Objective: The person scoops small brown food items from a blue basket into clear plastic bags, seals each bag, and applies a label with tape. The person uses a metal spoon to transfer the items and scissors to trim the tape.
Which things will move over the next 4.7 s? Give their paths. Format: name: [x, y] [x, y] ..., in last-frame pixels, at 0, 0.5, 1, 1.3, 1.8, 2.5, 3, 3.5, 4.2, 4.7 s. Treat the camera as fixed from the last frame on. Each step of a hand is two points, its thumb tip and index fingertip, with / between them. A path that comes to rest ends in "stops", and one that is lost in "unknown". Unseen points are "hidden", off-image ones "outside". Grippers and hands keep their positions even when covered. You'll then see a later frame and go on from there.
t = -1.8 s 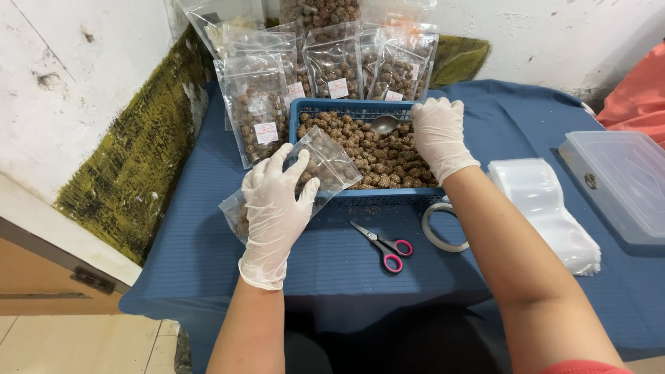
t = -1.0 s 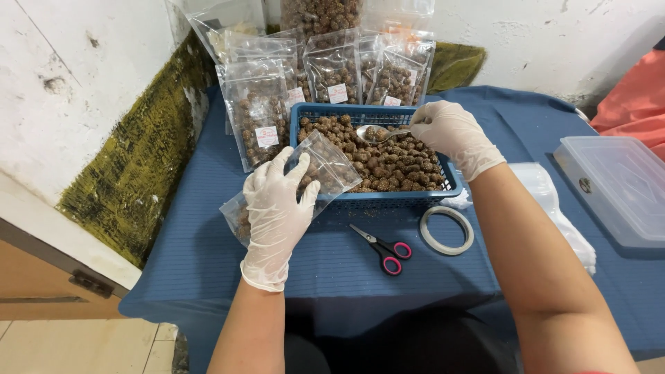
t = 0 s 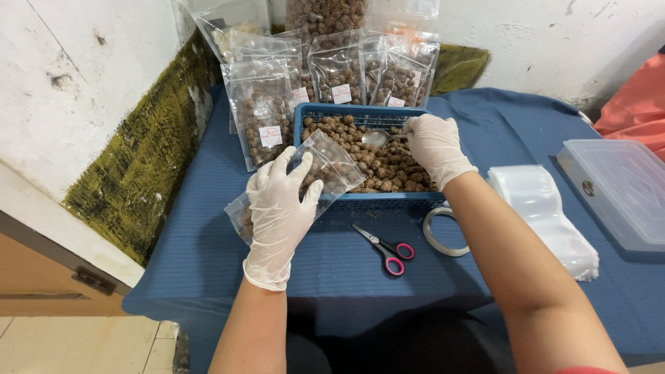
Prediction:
metal spoon: [396, 136] [395, 146] [381, 139] [352, 153] [427, 146] [433, 182] stops
clear zip bag of brown food balls: [304, 183] [305, 184] [305, 184] [305, 183] [314, 186] [335, 196] [341, 198] [378, 174] [376, 159] [369, 154]
left hand: [317, 184]/[309, 159] [317, 184]/[309, 159] [317, 185]/[309, 159] [317, 186]/[302, 149] [327, 180]/[268, 145] [353, 200]/[306, 159] [312, 184]/[302, 154] [361, 219]/[347, 174] [372, 206]/[364, 180] [370, 215]/[364, 189]
right hand: [411, 134]/[408, 136] [408, 145]/[402, 139] [405, 136]/[398, 130] [368, 144]/[365, 142] [456, 150]/[446, 148] [370, 185]/[366, 178] [374, 179]/[372, 174] [412, 173]/[411, 167] [375, 217]/[380, 165] [367, 206]/[364, 181]

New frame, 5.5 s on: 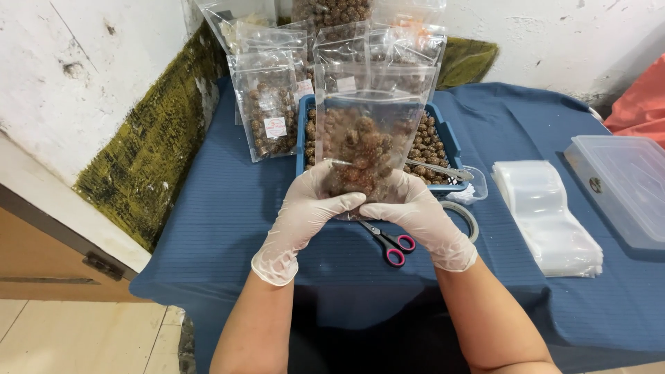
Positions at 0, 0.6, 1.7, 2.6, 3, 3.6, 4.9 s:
clear zip bag of brown food balls: [364, 145] [364, 163] [355, 183] [351, 204] [361, 179] [358, 153] [360, 157]
left hand: [368, 197]/[361, 170] [367, 200]/[361, 178] [361, 199]/[355, 173] [356, 180]/[355, 168] [364, 200]/[355, 161] [360, 183]/[355, 166] [364, 195]/[349, 159]
right hand: [353, 213]/[355, 180] [357, 196]/[360, 166] [347, 209]/[346, 180] [362, 184]/[360, 170] [360, 188]/[366, 162] [354, 204]/[359, 171] [356, 197]/[356, 180]

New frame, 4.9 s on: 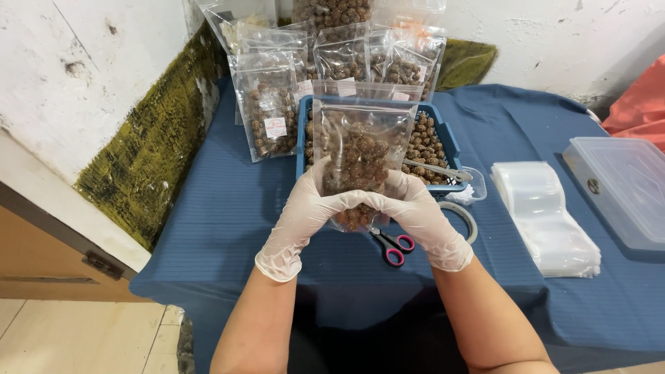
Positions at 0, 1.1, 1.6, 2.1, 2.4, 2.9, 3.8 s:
clear zip bag of brown food balls: [361, 158] [371, 168] [360, 177] [346, 196] [343, 198] [348, 216] [357, 212]
left hand: [365, 195]/[350, 160] [365, 203]/[346, 163] [353, 185]/[339, 146] [352, 178]/[349, 163] [343, 170]/[345, 160] [348, 191]/[345, 177] [346, 188]/[342, 189]
right hand: [357, 197]/[357, 181] [363, 199]/[365, 171] [356, 192]/[357, 172] [350, 196]/[347, 186] [363, 184]/[360, 168] [382, 190]/[384, 179] [362, 177]/[359, 182]

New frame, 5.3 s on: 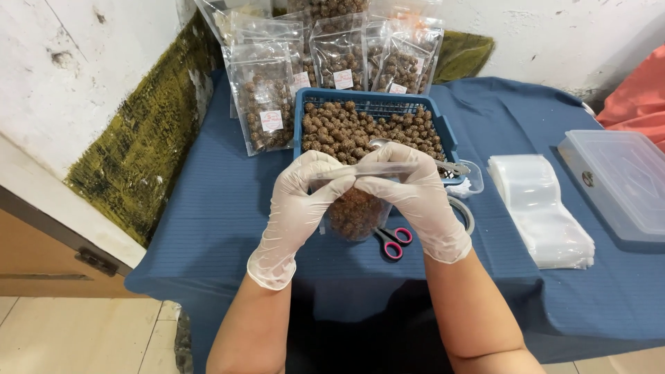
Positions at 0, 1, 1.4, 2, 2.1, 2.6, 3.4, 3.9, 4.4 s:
clear zip bag of brown food balls: [354, 204] [354, 199] [355, 199] [362, 203] [364, 204] [359, 200] [326, 130] [385, 146] [393, 147]
left hand: [358, 176]/[355, 169] [349, 172]/[343, 162] [333, 166]/[329, 163] [361, 177]/[357, 166] [361, 178]/[359, 169] [350, 172]/[354, 161] [341, 150]/[351, 133] [299, 148]/[258, 107] [311, 152]/[258, 118]
right hand: [355, 184]/[362, 170] [371, 180]/[385, 176] [384, 167]/[399, 172] [362, 183]/[376, 180] [366, 179]/[377, 178] [384, 165]/[392, 166] [341, 196]/[358, 135] [426, 161]/[434, 138] [447, 147]/[445, 136]

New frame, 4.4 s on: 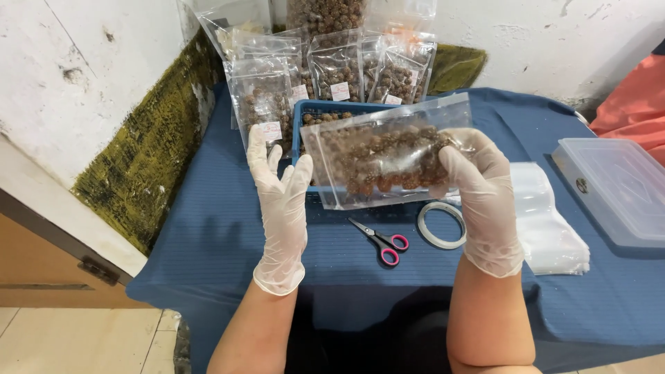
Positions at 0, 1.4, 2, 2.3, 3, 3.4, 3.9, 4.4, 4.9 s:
clear zip bag of brown food balls: [387, 154] [306, 182] [263, 217] [263, 212] [282, 224] stops
left hand: [309, 159]/[258, 127] [273, 246]/[300, 248] [285, 249]/[264, 216] [281, 252]/[271, 219] [262, 228]/[249, 196] [267, 173]/[265, 139] [408, 208]/[417, 189] [403, 206]/[409, 192] [394, 195]/[390, 169]
right hand: [438, 153]/[436, 143] [342, 190]/[340, 161] [293, 251]/[276, 216] [285, 257]/[272, 226] [311, 229]/[290, 205] [419, 174]/[417, 159] [463, 183]/[457, 173] [462, 186]/[459, 173] [428, 172]/[435, 163]

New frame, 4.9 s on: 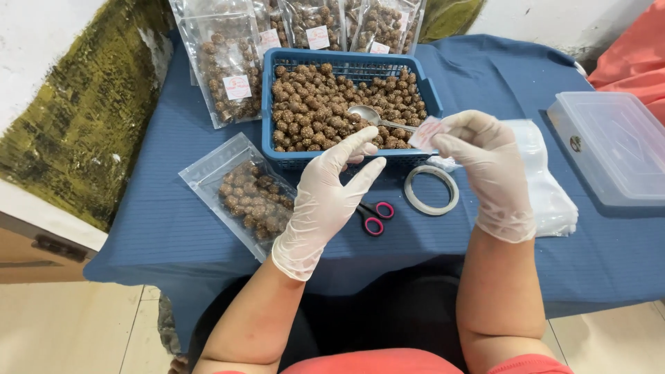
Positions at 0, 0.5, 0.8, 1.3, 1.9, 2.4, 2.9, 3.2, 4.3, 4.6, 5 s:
clear zip bag of brown food balls: [249, 196] [249, 196] [244, 210] [237, 209] [239, 215] [239, 216] [245, 207] [248, 211] stops
small white label with red print: [428, 134] [286, 183] [254, 198] [246, 197] [240, 201] [241, 202] [245, 199] [249, 201] stops
left hand: [381, 163]/[376, 132] [296, 186]/[298, 173] [248, 197]/[250, 191] [241, 188]/[245, 183] [236, 189]/[233, 174] [236, 190]/[234, 173] [231, 189]/[235, 182] [251, 202]/[260, 194] stops
right hand: [420, 133]/[429, 122] [285, 184]/[284, 160] [259, 196]/[249, 186] [262, 195]/[253, 201] [262, 208]/[245, 207] [261, 209]/[242, 207] [315, 174]/[296, 168] [284, 200]/[268, 195] [274, 212]/[257, 206] [284, 203]/[263, 197] [277, 214]/[258, 208]

